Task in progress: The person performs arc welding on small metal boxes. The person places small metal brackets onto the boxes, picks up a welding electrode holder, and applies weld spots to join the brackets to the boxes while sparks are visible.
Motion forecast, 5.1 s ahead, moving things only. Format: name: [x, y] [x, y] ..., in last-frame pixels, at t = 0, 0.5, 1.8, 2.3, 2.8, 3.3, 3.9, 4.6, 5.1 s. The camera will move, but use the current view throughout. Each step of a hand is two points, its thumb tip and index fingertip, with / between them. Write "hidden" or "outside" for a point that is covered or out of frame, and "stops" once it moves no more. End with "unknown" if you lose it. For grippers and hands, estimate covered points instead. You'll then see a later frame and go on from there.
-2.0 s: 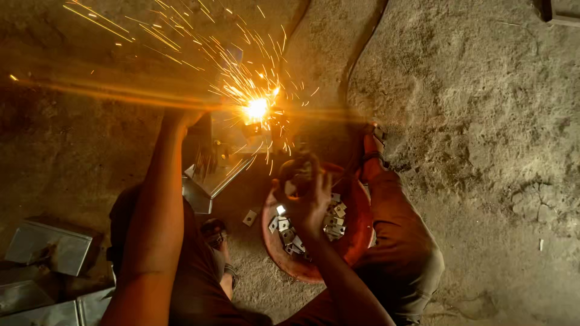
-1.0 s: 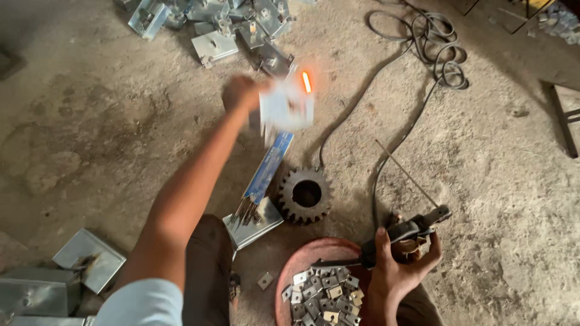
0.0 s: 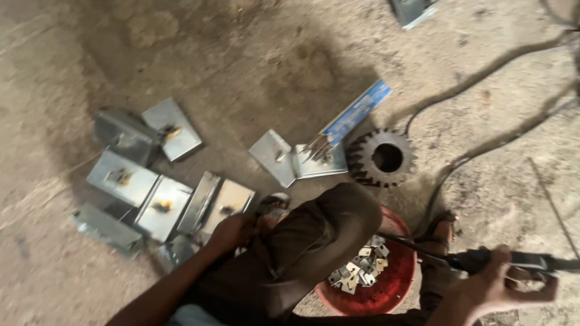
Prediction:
black welding electrode holder with rod: [517, 263] [517, 274] outside outside outside [535, 295] [424, 215] [428, 217] [424, 211]
galvanized metal box with center lug: [273, 157] [273, 157] [408, 118] [388, 160] [398, 170] stops
small metal bracket with hole: hidden hidden hidden hidden hidden [329, 207] [379, 139] [384, 147] [386, 147]
left hand: [255, 232]/[253, 227] [264, 148]/[278, 135] [384, 122]/[356, 111] [379, 194]/[363, 169] [329, 228]/[334, 225] [327, 208]/[327, 204] [373, 141]/[371, 144] [375, 142]/[380, 137] [378, 145]/[373, 144]
right hand: [494, 256]/[546, 266] [489, 269]/[542, 283] outside outside outside [509, 285]/[558, 314] [400, 210]/[444, 223] [405, 209]/[450, 224] [399, 204]/[447, 216]

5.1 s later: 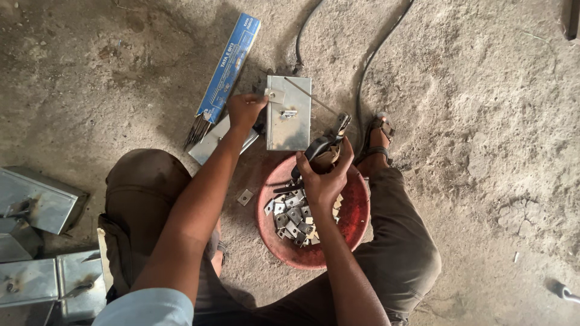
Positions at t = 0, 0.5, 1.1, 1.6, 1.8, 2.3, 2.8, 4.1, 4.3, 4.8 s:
black welding electrode holder with rod: [324, 145] [321, 145] [316, 144] [321, 143] [320, 143] [320, 141] [323, 142] [359, 140] [330, 144] [301, 147]
galvanized metal box with center lug: [288, 113] [288, 113] [288, 113] [288, 113] [288, 113] [288, 113] [288, 113] [279, 108] [256, 108] [244, 95]
small metal bracket with hole: [275, 95] [268, 86] hidden hidden hidden hidden hidden [258, 69] [262, 71] [273, 77]
left hand: [266, 98]/[262, 99] [262, 90]/[257, 90] [260, 89]/[256, 91] [261, 91]/[259, 91] [260, 91]/[259, 90] [259, 91]/[258, 88] [258, 91]/[259, 87] [275, 128]/[278, 130] [241, 108]/[227, 113] [210, 75]/[212, 79]
right hand: [300, 153]/[345, 137] [296, 155]/[341, 137] [290, 157]/[335, 136] [296, 155]/[336, 135] [297, 156]/[335, 135] [296, 154]/[333, 134] [300, 155]/[335, 136] [329, 149]/[385, 136] [304, 160]/[353, 141] [280, 162]/[320, 135]

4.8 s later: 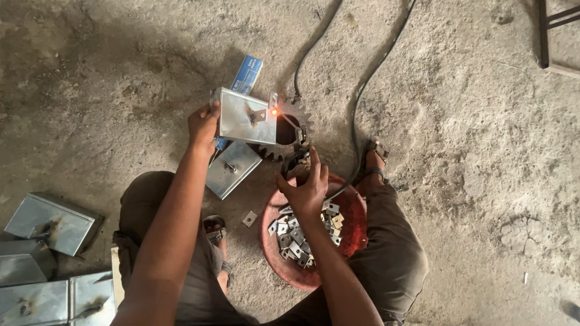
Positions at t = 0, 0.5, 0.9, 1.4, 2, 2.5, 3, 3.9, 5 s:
black welding electrode holder with rod: [299, 158] [293, 151] [290, 153] [295, 152] [291, 156] [292, 155] [322, 144] [453, 165] [524, 240]
galvanized metal box with center lug: [246, 117] [247, 117] [246, 114] [245, 114] [244, 115] [246, 118] [244, 123] [276, 141] [285, 133]
small metal bracket with hole: [274, 101] hidden hidden hidden hidden hidden hidden [299, 168] [309, 159]
left hand: [218, 103]/[221, 107] [217, 104]/[215, 112] [215, 105]/[218, 105] [214, 104]/[216, 107] [213, 103]/[215, 104] [212, 106]/[212, 106] [217, 110]/[213, 116] [280, 120]/[280, 115] [312, 219]/[321, 205]
right hand: [281, 174]/[314, 146] [276, 169]/[303, 143] [272, 170]/[295, 147] [274, 168]/[309, 140] [273, 167]/[297, 144] [271, 168]/[297, 142] [300, 155]/[336, 134] [440, 161]/[479, 164] [549, 236]/[558, 242]

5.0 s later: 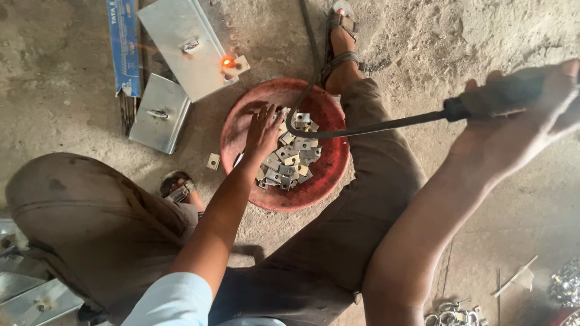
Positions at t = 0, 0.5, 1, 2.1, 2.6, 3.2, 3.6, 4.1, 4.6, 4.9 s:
black welding electrode holder with rod: [517, 94] [522, 98] [515, 93] [430, 21] [247, 38] [199, 41] [198, 45] [194, 46] stops
small metal bracket with hole: hidden hidden hidden [215, 131] [162, 19] [159, 10] [138, 1] stops
left hand: [278, 126]/[282, 107] [284, 137]/[279, 127] [283, 121]/[279, 107] [209, 128]/[207, 129] [147, 22]/[144, 17] [153, 18]/[155, 26] [128, 9]/[132, 11] stops
right hand: [553, 83]/[566, 80] [573, 92]/[552, 87] [559, 83]/[558, 74] [415, 16]/[463, 1] [231, 52]/[258, 20] [183, 66]/[218, 16] [183, 74]/[214, 22] [177, 75]/[211, 19] [176, 78]/[205, 25] [177, 79]/[205, 25]

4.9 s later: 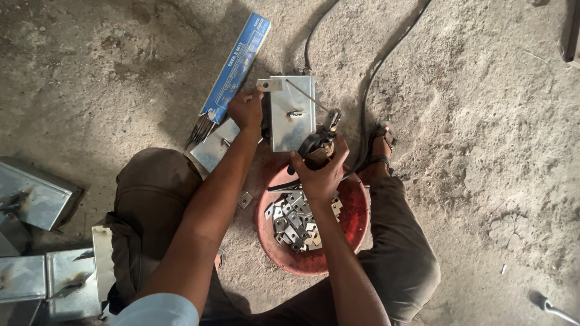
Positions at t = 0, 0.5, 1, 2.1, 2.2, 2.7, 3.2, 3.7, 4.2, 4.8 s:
black welding electrode holder with rod: [318, 140] [316, 142] [318, 135] [320, 133] [320, 133] [354, 139] [370, 140] [360, 149] [318, 158] [306, 152]
galvanized metal box with center lug: [293, 113] [293, 113] [293, 113] [293, 113] [293, 113] [293, 113] [281, 107] [286, 105] [250, 108] [249, 110]
small metal bracket with hole: [311, 148] [311, 148] [311, 148] [311, 148] [311, 148] [311, 148] [308, 136] [305, 133] [235, 139] [237, 138]
small metal bracket with hole: [269, 85] hidden hidden hidden hidden [269, 80] [261, 74] [272, 82] [285, 91] [284, 92]
left hand: [259, 88]/[258, 90] [266, 86]/[262, 89] [268, 87]/[264, 89] [260, 81]/[256, 84] [258, 81]/[255, 84] [254, 77]/[251, 80] [250, 120]/[256, 131] [277, 111]/[261, 93] [234, 77]/[221, 77] [240, 79]/[216, 75]
right hand: [293, 154]/[337, 135] [289, 155]/[325, 134] [293, 152]/[320, 134] [300, 147]/[333, 136] [300, 146]/[329, 133] [332, 144]/[373, 132] [347, 147]/[390, 140] [338, 157]/[384, 149] [289, 170]/[333, 150] [280, 168]/[320, 146]

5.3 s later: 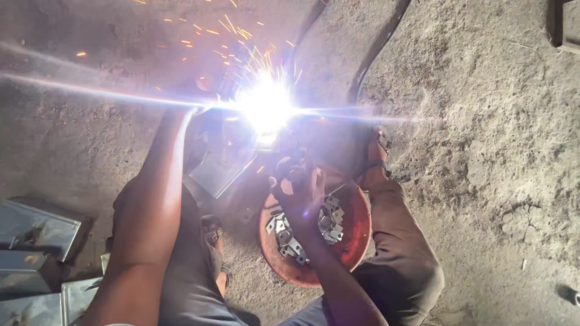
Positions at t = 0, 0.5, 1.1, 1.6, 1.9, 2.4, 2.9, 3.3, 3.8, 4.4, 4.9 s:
black welding electrode holder with rod: [293, 166] [294, 168] [294, 167] [383, 142] [401, 149] [408, 147] [404, 148] [397, 129] [379, 122] [388, 118] [390, 126]
galvanized metal box with center lug: [245, 129] [244, 131] [246, 130] [240, 125] [253, 146] [224, 18] outside outside outside hidden hidden
small metal bracket with hole: hidden hidden hidden [224, 153] [232, 182] hidden hidden hidden hidden hidden hidden
galvanized metal box with ring: [117, 287] [117, 287] [117, 287] [117, 287] [117, 287] [117, 287] [117, 287] [117, 287] [117, 287] [118, 272] [104, 269]
left hand: [223, 95]/[203, 95] [224, 93]/[204, 95] [224, 91]/[205, 96] [229, 99]/[210, 99] [248, 137]/[230, 129] outside [127, 154]/[111, 158] [191, 263]/[189, 250] [163, 271]/[158, 264] [155, 277]/[139, 280] [100, 262]/[95, 270]
right hand: [281, 178]/[305, 154] [272, 181]/[288, 166] [286, 175]/[291, 160] [351, 149]/[407, 143] [376, 153]/[424, 148] [385, 155]/[428, 151] [384, 152]/[421, 147] [380, 131]/[410, 124] [374, 120]/[368, 124] [391, 114]/[378, 124] [395, 116]/[388, 123]

